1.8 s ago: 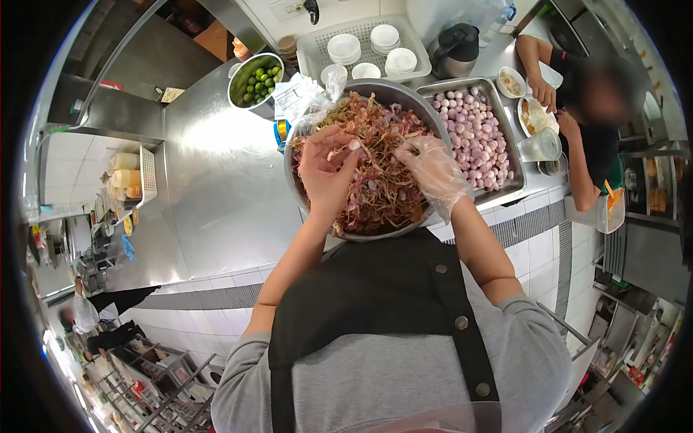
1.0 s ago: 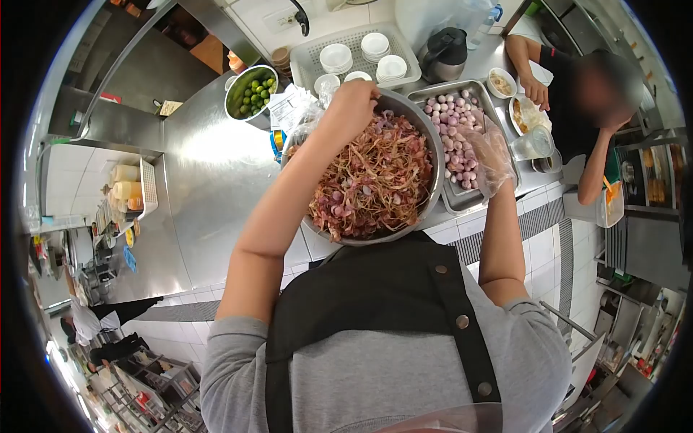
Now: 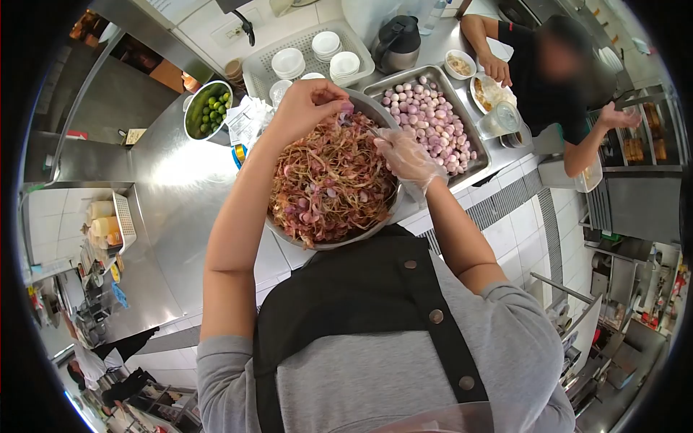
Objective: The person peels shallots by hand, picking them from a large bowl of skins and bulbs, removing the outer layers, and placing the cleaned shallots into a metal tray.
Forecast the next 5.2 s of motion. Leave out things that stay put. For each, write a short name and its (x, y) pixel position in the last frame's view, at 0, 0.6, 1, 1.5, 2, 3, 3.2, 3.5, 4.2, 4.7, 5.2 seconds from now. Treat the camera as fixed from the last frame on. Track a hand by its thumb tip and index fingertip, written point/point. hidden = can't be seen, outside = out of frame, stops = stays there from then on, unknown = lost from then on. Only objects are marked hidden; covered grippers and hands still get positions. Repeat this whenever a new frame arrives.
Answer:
small paring knife: (378, 133) (367, 125) (368, 134) (379, 134) hidden hidden hidden hidden hidden hidden hidden
left hand: (344, 102)/(345, 96) (346, 146)/(342, 134) (321, 134)/(332, 124) (298, 92)/(327, 73) (302, 121)/(307, 117) (297, 121)/(298, 118) (302, 123)/(304, 120) (301, 126)/(302, 121) (301, 125)/(304, 112) (300, 130)/(299, 115) (302, 131)/(303, 120)
right hand: (377, 139)/(376, 136) (359, 136)/(353, 128) (359, 143)/(356, 133) (368, 145)/(362, 136) (338, 119)/(330, 108) (359, 166)/(340, 154) (360, 166)/(341, 152) (363, 149)/(347, 133) (586, 169)/(584, 180) (359, 123)/(347, 124) (310, 137)/(304, 122)

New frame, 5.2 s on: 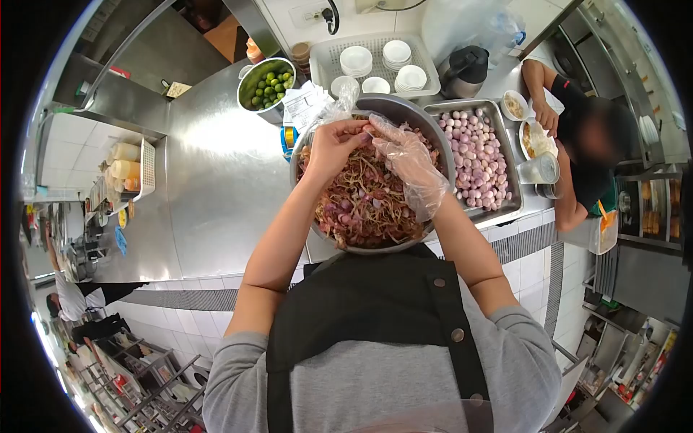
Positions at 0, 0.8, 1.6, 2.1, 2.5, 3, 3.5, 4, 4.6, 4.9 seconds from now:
pink-purple shallot: (367, 129) (367, 134) (360, 138) (350, 131) (355, 130) (355, 134) (352, 132) (349, 133) stops
left hand: (365, 133)/(367, 121) (366, 138)/(365, 128) (361, 137)/(358, 127) (349, 132)/(350, 124) (359, 133)/(354, 124) (356, 135)/(351, 131) (353, 135)/(350, 124) stops
right hand: (374, 141)/(369, 125) (375, 139)/(367, 125) (373, 139)/(363, 128) (390, 130)/(381, 120) (367, 134)/(358, 120) (364, 140)/(355, 127) (368, 140)/(359, 126) (361, 141)/(352, 125) (369, 135)/(361, 121) (363, 139)/(359, 122)

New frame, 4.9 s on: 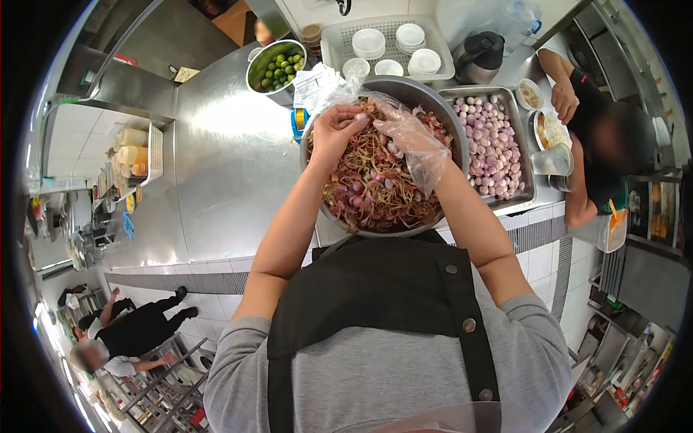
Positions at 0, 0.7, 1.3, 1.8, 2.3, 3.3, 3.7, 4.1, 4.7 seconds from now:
pink-purple shallot: (361, 117) (363, 114) (362, 112) (383, 119) (380, 124) (378, 118) (379, 122) (378, 120) (384, 125)
left hand: (363, 117)/(359, 108) (364, 117)/(360, 111) (357, 111)/(358, 101) (382, 124)/(379, 107) (379, 129)/(376, 115) (374, 119)/(373, 105) (378, 120)/(376, 114) (373, 118)/(372, 112) (381, 130)/(380, 111)
right hand: (376, 121)/(372, 104) (369, 118)/(366, 110) (384, 111)/(376, 108) (397, 132)/(387, 110) (391, 133)/(382, 113) (395, 129)/(387, 109) (388, 137)/(380, 114) (390, 126)/(381, 104) (400, 131)/(393, 105)

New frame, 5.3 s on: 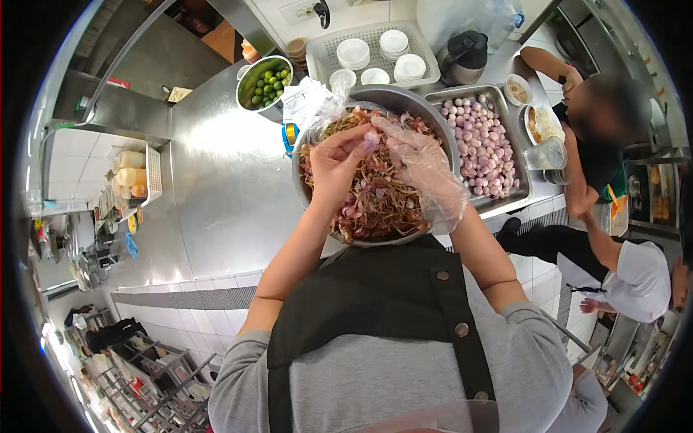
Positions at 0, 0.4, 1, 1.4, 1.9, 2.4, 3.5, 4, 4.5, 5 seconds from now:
pink-purple shallot: (371, 137) (370, 134) (381, 140) (379, 144) (379, 141) (357, 127) hidden hidden hidden hidden
left hand: (370, 144)/(370, 127) (372, 141)/(367, 120) (373, 139)/(377, 124) (380, 148)/(374, 138) (378, 142)/(372, 134) (359, 133)/(351, 115) (398, 117)/(398, 113) (368, 136)/(375, 119) (365, 125)/(365, 120) (370, 116)/(370, 106)
right hand: (389, 139)/(377, 124) (393, 146)/(385, 122) (413, 144)/(400, 138) (394, 160)/(385, 143) (400, 145)/(383, 142) (416, 156)/(412, 148) (488, 129)/(504, 116) (425, 136)/(418, 123) (427, 150)/(425, 127) (423, 154)/(425, 128)

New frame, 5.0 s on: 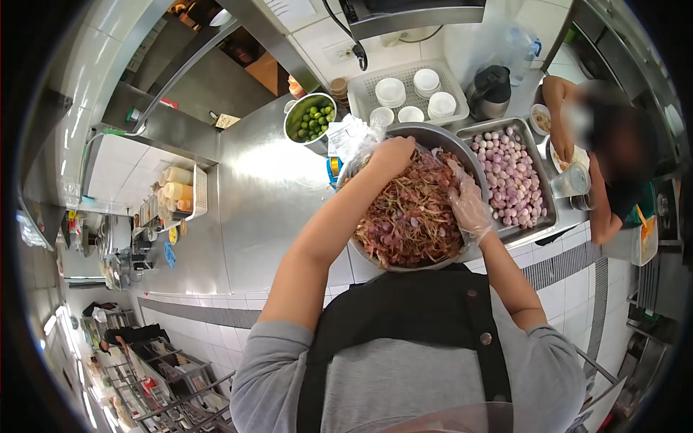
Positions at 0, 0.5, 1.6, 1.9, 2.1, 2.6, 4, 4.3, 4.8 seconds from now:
reddish shallot: hidden (403, 137) (404, 173) (409, 176) (412, 176) (419, 164) (412, 169) (411, 168) (409, 164)
left hand: (406, 152)/(407, 142) (401, 144)/(407, 125) (400, 178)/(400, 164) (404, 180)/(403, 167) (408, 182)/(407, 169) (417, 175)/(415, 159) (411, 174)/(408, 162) (406, 170)/(410, 159) (405, 166)/(409, 153)
right hand: (453, 186)/(455, 161) (455, 176)/(450, 147) (414, 186)/(408, 158) (421, 187)/(412, 162) (424, 183)/(413, 163) (428, 177)/(421, 154) (424, 185)/(416, 160) (426, 180)/(417, 159) (439, 176)/(434, 161)

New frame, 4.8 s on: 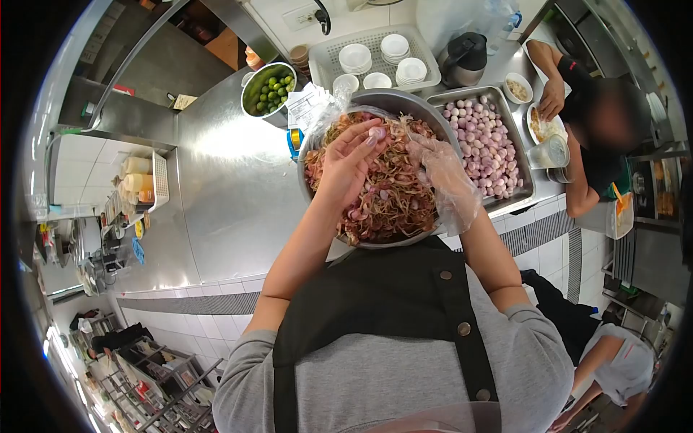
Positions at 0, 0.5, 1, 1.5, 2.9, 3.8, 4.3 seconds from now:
reddish shallot: (377, 133) (384, 139) (388, 140) (382, 147) (380, 149) (380, 136) (379, 138)
small paring knife: hidden (399, 141) (399, 141) (394, 149) (392, 154) (391, 139) (391, 142)
left hand: (373, 136)/(376, 120) (384, 140)/(380, 133) (390, 145)/(383, 134) (380, 153)/(378, 138) (379, 152)/(375, 143) (382, 145)/(375, 129) (380, 141)/(376, 130)
right hand: (410, 146)/(404, 129) (398, 154)/(390, 132) (402, 145)/(392, 142) (404, 146)/(394, 148) (401, 149)/(390, 152) (395, 145)/(387, 130) (397, 148)/(387, 139)

